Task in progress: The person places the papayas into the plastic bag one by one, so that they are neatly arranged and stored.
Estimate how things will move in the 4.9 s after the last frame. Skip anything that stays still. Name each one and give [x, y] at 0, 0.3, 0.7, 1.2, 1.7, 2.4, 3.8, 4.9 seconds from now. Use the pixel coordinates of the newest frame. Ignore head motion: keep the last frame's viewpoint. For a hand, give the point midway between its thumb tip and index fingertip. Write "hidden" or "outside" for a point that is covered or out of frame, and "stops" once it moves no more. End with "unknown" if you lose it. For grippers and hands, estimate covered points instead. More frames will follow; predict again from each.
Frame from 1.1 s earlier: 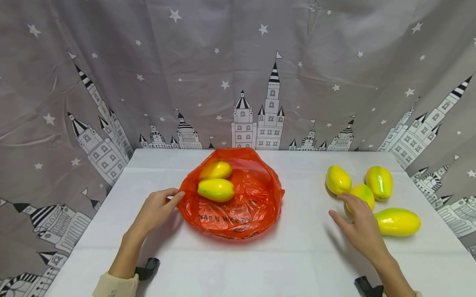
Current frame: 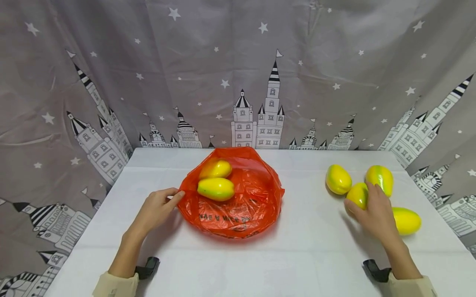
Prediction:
yellow-green papaya: [359, 198] [359, 198] [360, 199] [359, 201] [356, 201] [351, 207] [350, 207] [354, 208]
right hand: [348, 189] [348, 187] [349, 194] [353, 200] [346, 199] [339, 206] [338, 204] [344, 206]

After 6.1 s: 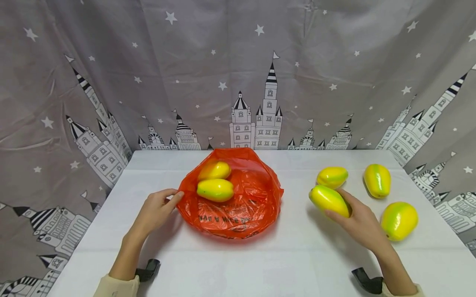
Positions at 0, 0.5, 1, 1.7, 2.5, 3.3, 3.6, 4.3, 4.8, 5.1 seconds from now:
yellow-green papaya: [329, 201] [323, 204] [310, 211] [302, 210] [270, 210] [254, 211] [244, 210] [224, 209] [215, 208] [214, 209]
right hand: [321, 197] [313, 201] [301, 208] [292, 207] [261, 208] [245, 209] [235, 208] [216, 206] [210, 204] [208, 207]

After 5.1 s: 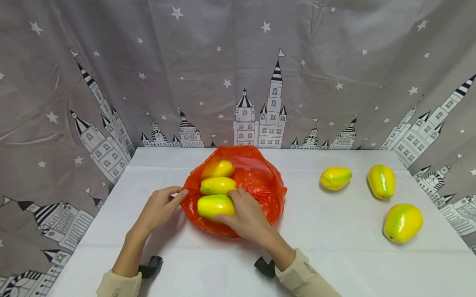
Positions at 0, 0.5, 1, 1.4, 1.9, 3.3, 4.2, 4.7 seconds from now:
right hand: [211, 205] [208, 202] [207, 204] [207, 205] [207, 208] [218, 209] [250, 213] [266, 212]

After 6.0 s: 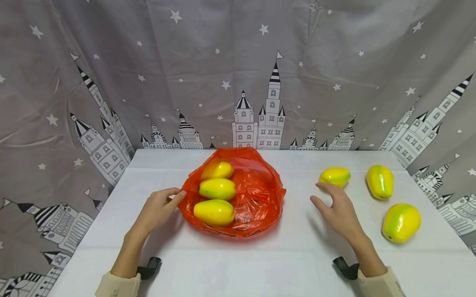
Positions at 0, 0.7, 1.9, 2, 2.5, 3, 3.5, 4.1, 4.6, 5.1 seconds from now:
yellow-green papaya: [335, 178] [335, 178] [333, 180] [332, 179] [333, 182] [332, 184] [331, 188] [330, 189] stops
right hand: [305, 191] [311, 186] [320, 178] [320, 178] [321, 179] [322, 183] [321, 184] stops

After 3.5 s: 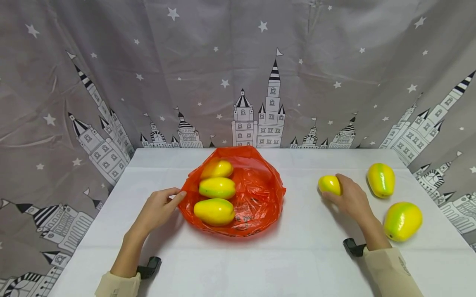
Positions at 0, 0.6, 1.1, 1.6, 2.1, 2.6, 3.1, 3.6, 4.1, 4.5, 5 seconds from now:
yellow-green papaya: [332, 186] [330, 188] [330, 188] [328, 187] [319, 185] [313, 189] [304, 191] [287, 195] [274, 199] [263, 197] [249, 188]
right hand: [321, 183] [320, 185] [320, 185] [317, 183] [309, 182] [303, 186] [291, 188] [274, 193] [260, 199] [250, 198] [236, 188]

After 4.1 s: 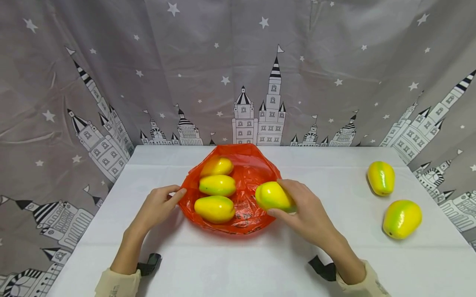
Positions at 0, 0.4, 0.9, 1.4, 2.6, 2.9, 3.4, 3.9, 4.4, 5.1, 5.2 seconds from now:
yellow-green papaya: [274, 197] [264, 195] [250, 186] [243, 174] [245, 169] stops
right hand: [261, 197] [251, 196] [237, 185] [230, 172] [233, 167] [231, 169] [232, 169] [232, 168] [230, 169] [237, 177] [239, 179]

